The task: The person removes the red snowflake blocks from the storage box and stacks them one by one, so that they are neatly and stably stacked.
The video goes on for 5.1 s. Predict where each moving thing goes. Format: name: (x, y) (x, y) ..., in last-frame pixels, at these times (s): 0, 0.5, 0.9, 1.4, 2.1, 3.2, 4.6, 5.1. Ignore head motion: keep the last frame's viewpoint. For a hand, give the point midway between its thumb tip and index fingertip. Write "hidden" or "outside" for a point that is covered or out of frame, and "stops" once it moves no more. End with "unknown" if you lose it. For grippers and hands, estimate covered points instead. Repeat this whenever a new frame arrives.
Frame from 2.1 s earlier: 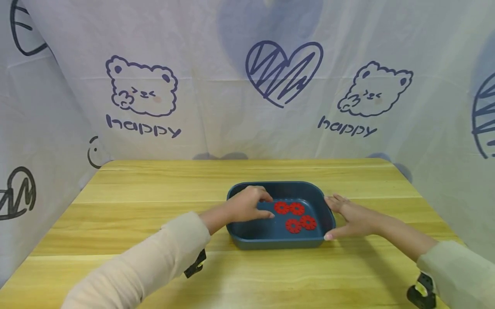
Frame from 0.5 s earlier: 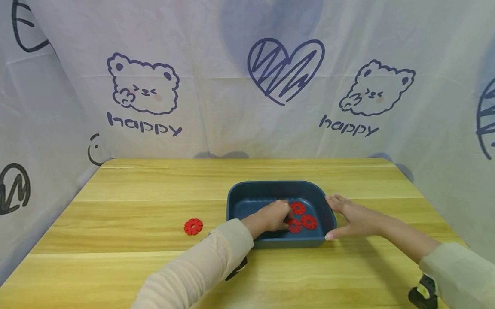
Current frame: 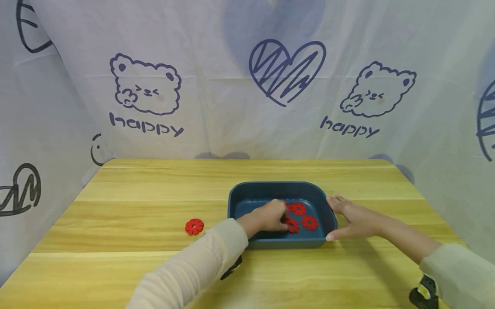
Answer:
red snowflake block: (292, 226) (285, 223) (283, 222) (280, 224) (261, 217) (228, 213) (196, 223) (194, 224)
left hand: (284, 221) (279, 216) (278, 217) (273, 218) (255, 212) (224, 210) (194, 219) (191, 223)

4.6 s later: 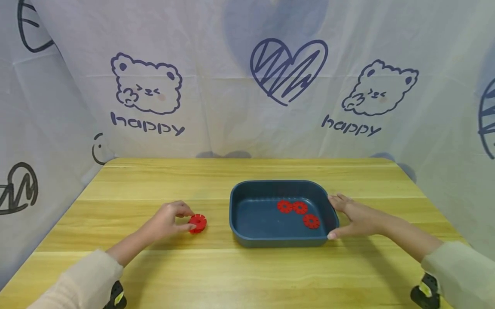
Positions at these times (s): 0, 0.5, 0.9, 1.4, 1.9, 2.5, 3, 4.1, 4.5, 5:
left hand: (196, 219) (193, 223) (194, 223) (193, 222) (193, 210) (216, 195) (242, 191) (276, 195) (279, 200) (275, 207)

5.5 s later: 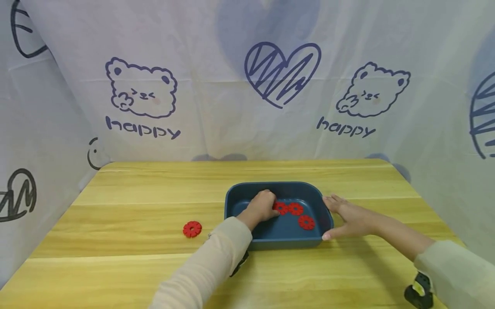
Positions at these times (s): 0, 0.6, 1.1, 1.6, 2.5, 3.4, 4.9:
red snowflake block: (282, 209) (279, 209) (270, 211) (266, 213) (252, 214) (230, 213) (192, 226)
left hand: (273, 209) (271, 209) (264, 208) (261, 209) (248, 209) (227, 209) (191, 224)

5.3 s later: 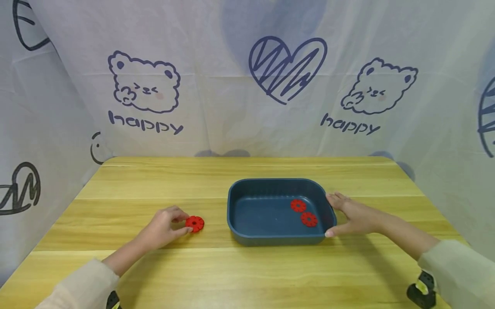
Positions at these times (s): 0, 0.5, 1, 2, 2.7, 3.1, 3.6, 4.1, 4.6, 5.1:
left hand: (192, 221) (192, 223) (191, 222) (220, 196) (250, 197) (263, 195) (276, 194) (286, 194) (293, 200) (290, 207)

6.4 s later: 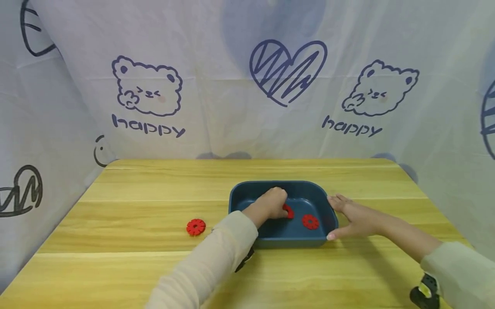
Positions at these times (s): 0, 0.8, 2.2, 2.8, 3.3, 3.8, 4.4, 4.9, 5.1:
red snowflake block: (287, 212) (278, 210) (244, 210) (230, 205) (213, 206) (199, 216) (195, 224) stops
left hand: (280, 208) (272, 206) (241, 206) (228, 204) (210, 205) (197, 215) (193, 223) stops

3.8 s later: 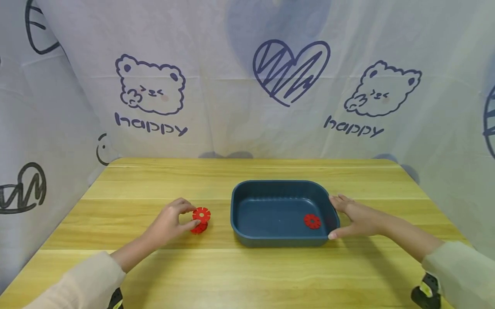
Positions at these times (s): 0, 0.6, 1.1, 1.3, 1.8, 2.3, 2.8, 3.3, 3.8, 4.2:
red snowflake block: (201, 215) (198, 223) stops
left hand: (200, 214) (195, 221) (194, 223) (193, 223) (193, 221) (192, 227) (193, 227) (193, 227) (200, 205) (221, 195)

